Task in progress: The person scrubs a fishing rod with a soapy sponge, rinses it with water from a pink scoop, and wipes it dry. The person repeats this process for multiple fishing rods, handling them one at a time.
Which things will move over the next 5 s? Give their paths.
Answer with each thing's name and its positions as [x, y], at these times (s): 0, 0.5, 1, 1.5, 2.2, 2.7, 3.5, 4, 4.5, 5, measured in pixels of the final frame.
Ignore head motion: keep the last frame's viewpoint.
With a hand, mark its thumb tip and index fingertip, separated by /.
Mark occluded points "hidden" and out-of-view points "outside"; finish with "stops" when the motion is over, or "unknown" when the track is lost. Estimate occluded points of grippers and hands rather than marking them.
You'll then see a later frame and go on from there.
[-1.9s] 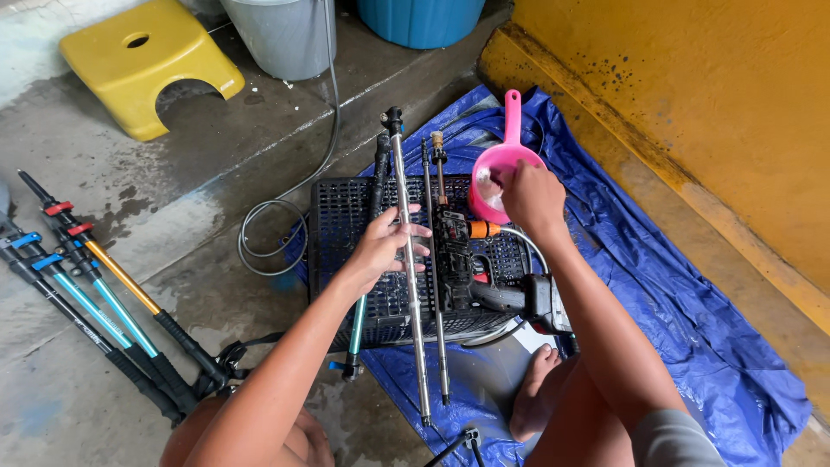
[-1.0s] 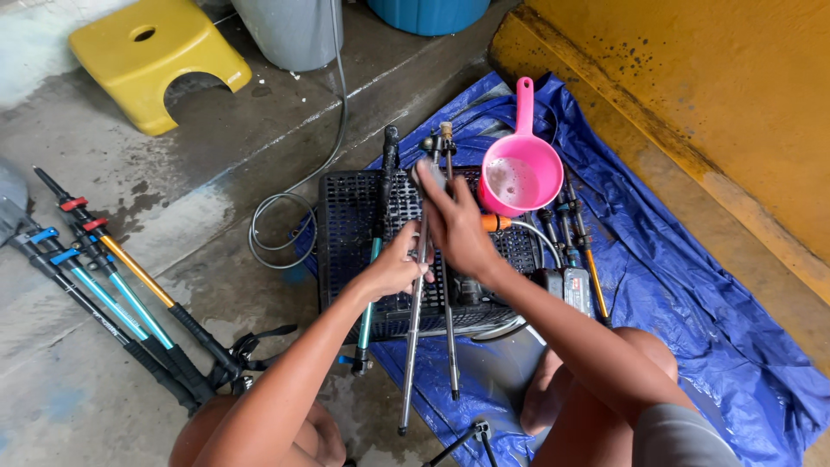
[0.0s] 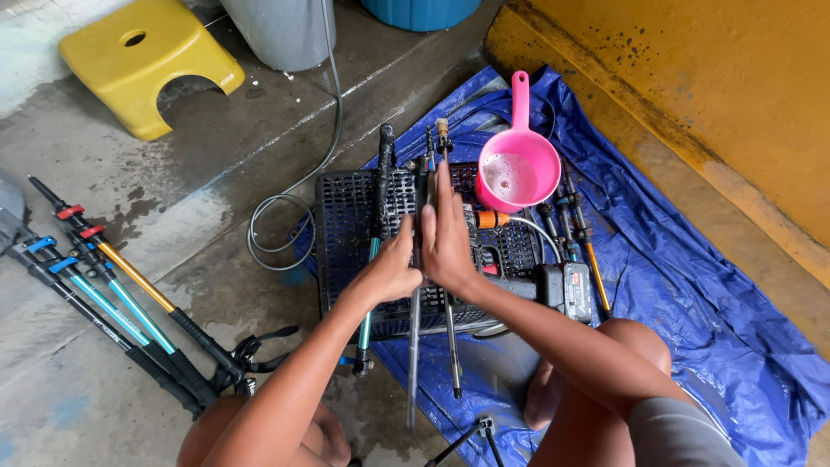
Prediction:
silver pole section with blue clamp: [416, 296] [425, 309] [424, 312] [420, 305] [417, 320] [421, 320] [419, 318] [417, 323] stops
brown scrub brush: [433, 201] [437, 201] [454, 171] [435, 204] [435, 198] [436, 188] [437, 178] [427, 213] [438, 177] [428, 212]
left hand: [415, 275]/[415, 221] [423, 277]/[424, 230] [431, 282]/[433, 241] [429, 273]/[421, 230] [434, 279]/[421, 229] [436, 275]/[422, 230] [432, 277]/[424, 243] [428, 276]/[421, 234] [430, 282]/[425, 243] [434, 279]/[425, 242]
right hand: [428, 204]/[444, 155] [435, 201]/[450, 153] [450, 171]/[470, 123] [432, 207]/[447, 159] [431, 202]/[448, 153] [428, 195]/[444, 146] [431, 185]/[448, 135] [423, 217]/[438, 171] [433, 184]/[448, 136] [426, 216]/[440, 169]

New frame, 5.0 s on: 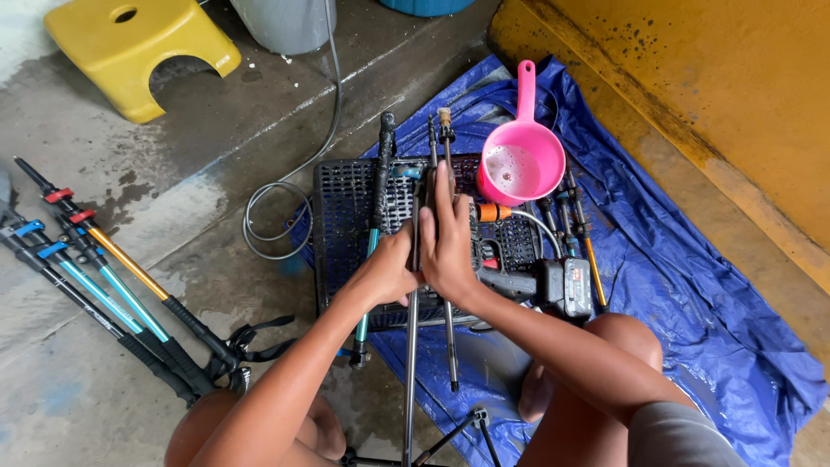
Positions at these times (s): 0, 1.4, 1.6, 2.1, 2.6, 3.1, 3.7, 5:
silver pole section with blue clamp: [412, 317] [411, 282] [410, 291] [413, 303] [415, 312] [415, 306] [419, 293] [422, 271]
brown scrub brush: [431, 204] [434, 189] [436, 180] [429, 195] [442, 162] [422, 200] [434, 199] [418, 190]
left hand: [434, 272]/[426, 234] [409, 238]/[394, 171] [413, 256]/[408, 193] [424, 262]/[414, 191] [428, 259]/[418, 197] [423, 254]/[422, 191] [419, 254]/[415, 187] [406, 242]/[390, 173]
right hand: [428, 207]/[444, 160] [429, 196]/[445, 146] [434, 188]/[451, 142] [429, 201]/[438, 153] [446, 168]/[455, 124] [421, 209]/[431, 164] [434, 204]/[443, 154] [419, 196]/[425, 151]

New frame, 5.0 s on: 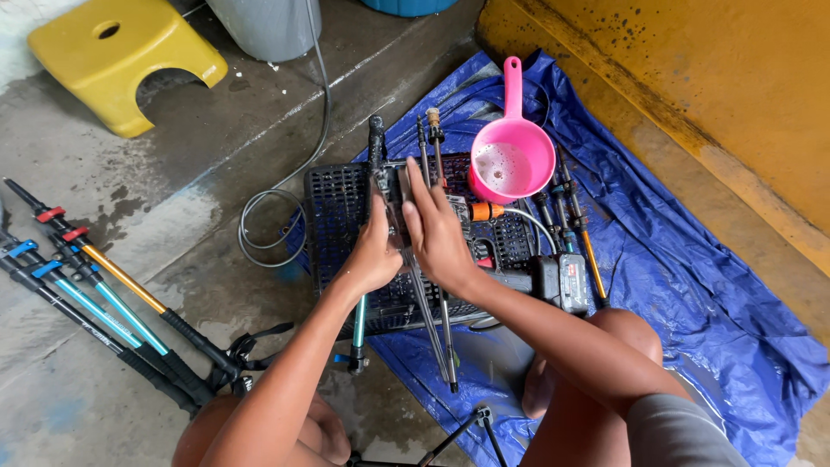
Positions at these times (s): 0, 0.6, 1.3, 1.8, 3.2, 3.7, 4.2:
silver pole section with blue clamp: [415, 275] [388, 284] [386, 283] [389, 284] [401, 281] [395, 278] [392, 279]
brown scrub brush: [406, 195] [425, 179] [403, 208] [405, 203] [407, 196] [404, 213] [410, 193]
left hand: [398, 246]/[379, 178] [399, 212]/[383, 189] [380, 214]/[383, 171] [388, 207]/[385, 179] [390, 205]/[383, 179] [380, 199]/[379, 172] [387, 198]/[383, 171]
right hand: [407, 200]/[411, 154] [424, 188]/[436, 143] [404, 219]/[411, 182] [406, 214]/[414, 170] [416, 206]/[420, 169] [409, 223]/[410, 186] [400, 209]/[412, 171]

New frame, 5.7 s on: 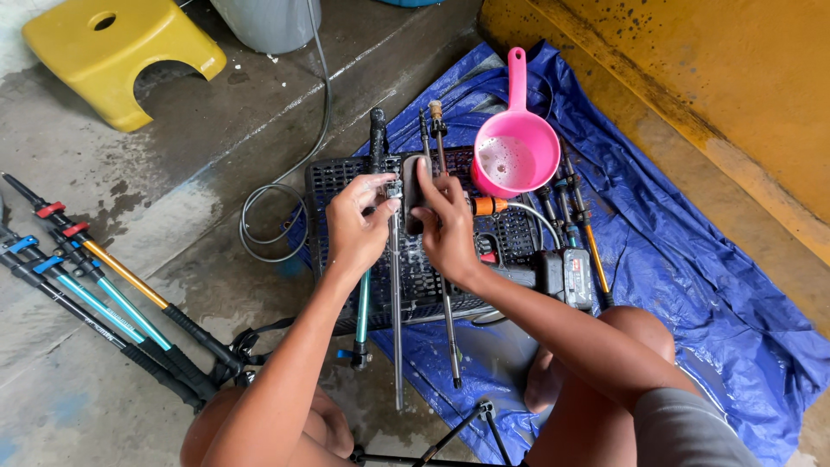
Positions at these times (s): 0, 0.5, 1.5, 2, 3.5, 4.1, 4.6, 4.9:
brown scrub brush: [415, 192] [424, 173] [418, 189] [417, 182] [474, 138] [512, 147] [497, 158] [480, 162]
left hand: [396, 198]/[393, 174] [404, 203]/[403, 178] [397, 199]/[394, 175] [400, 207]/[397, 182] [395, 204]/[397, 176] [401, 203]/[404, 164] [397, 202]/[404, 157] [401, 194]/[403, 155]
right hand: [419, 203]/[424, 162] [427, 188]/[436, 140] [422, 203]/[430, 159] [425, 194]/[428, 151] [483, 142]/[495, 109] [506, 134]/[517, 135] [506, 163]/[514, 148] [478, 177]/[488, 147]

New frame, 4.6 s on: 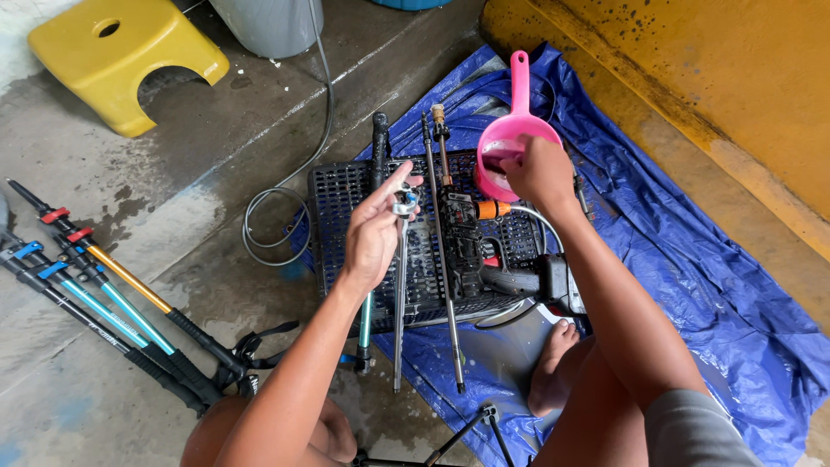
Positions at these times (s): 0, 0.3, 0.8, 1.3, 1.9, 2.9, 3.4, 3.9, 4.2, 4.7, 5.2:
silver pole section with blue clamp: [401, 288] [403, 283] [413, 278] [414, 277] [430, 273] [417, 275] [417, 288] [412, 279] [417, 281] [420, 278] [423, 278]
brown scrub brush: [499, 161] [483, 165] [423, 196] [418, 193] [416, 199] [418, 208] [433, 176] [421, 203] [434, 190] [426, 189] [437, 174]
left hand: [399, 206]/[406, 161] [404, 199]/[405, 160] [404, 198]/[398, 155] [405, 195]/[389, 159] [394, 188]/[378, 158] [393, 186]/[379, 156] [420, 201]/[408, 172] [404, 191]/[393, 161] [410, 196]/[400, 167] [408, 198]/[395, 165] [416, 201]/[399, 166]
right hand: [509, 165]/[517, 150] [481, 180]/[491, 150] [448, 194]/[423, 168] [429, 218]/[427, 166] [409, 225]/[425, 176] [409, 238]/[423, 198] [424, 203]/[440, 163] [412, 233]/[427, 192] [424, 218]/[441, 177] [418, 216]/[436, 176] [428, 205]/[444, 163]

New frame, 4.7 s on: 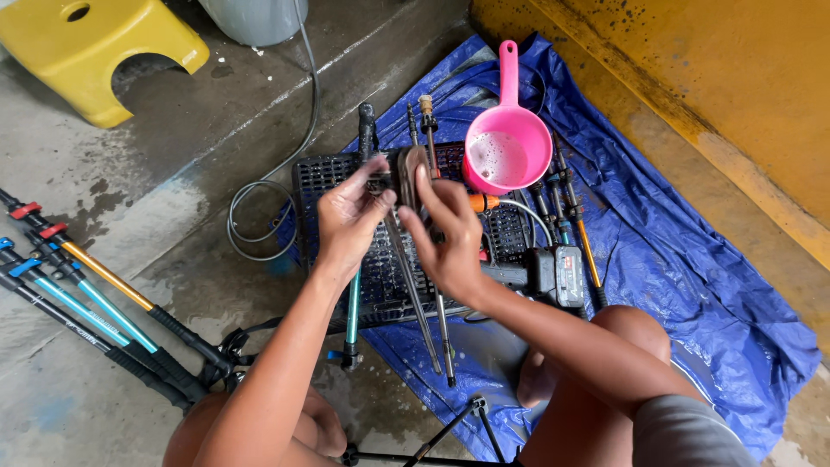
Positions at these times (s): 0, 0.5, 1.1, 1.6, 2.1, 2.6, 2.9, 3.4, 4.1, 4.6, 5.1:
brown scrub brush: [412, 182] [423, 166] [416, 168] [406, 189] [427, 161] [403, 194] [415, 182] [415, 171] [411, 172] [404, 185] [396, 186]
left hand: [394, 191]/[381, 157] [402, 194]/[385, 158] [401, 193]/[387, 156] [392, 190]/[380, 154] [412, 198]/[399, 161] [390, 190]/[376, 151] [398, 192]/[384, 154] [409, 203]/[394, 164] [408, 197]/[391, 161] [388, 185]/[382, 151] [375, 181]/[380, 156]
right hand: [404, 210]/[421, 169] [414, 198]/[430, 156] [411, 201]/[422, 159] [404, 221]/[413, 181] [419, 194]/[434, 155] [398, 228]/[408, 187] [410, 214]/[421, 174] [413, 204]/[421, 164] [412, 204]/[416, 164] [404, 215]/[409, 174] [397, 219]/[398, 180]

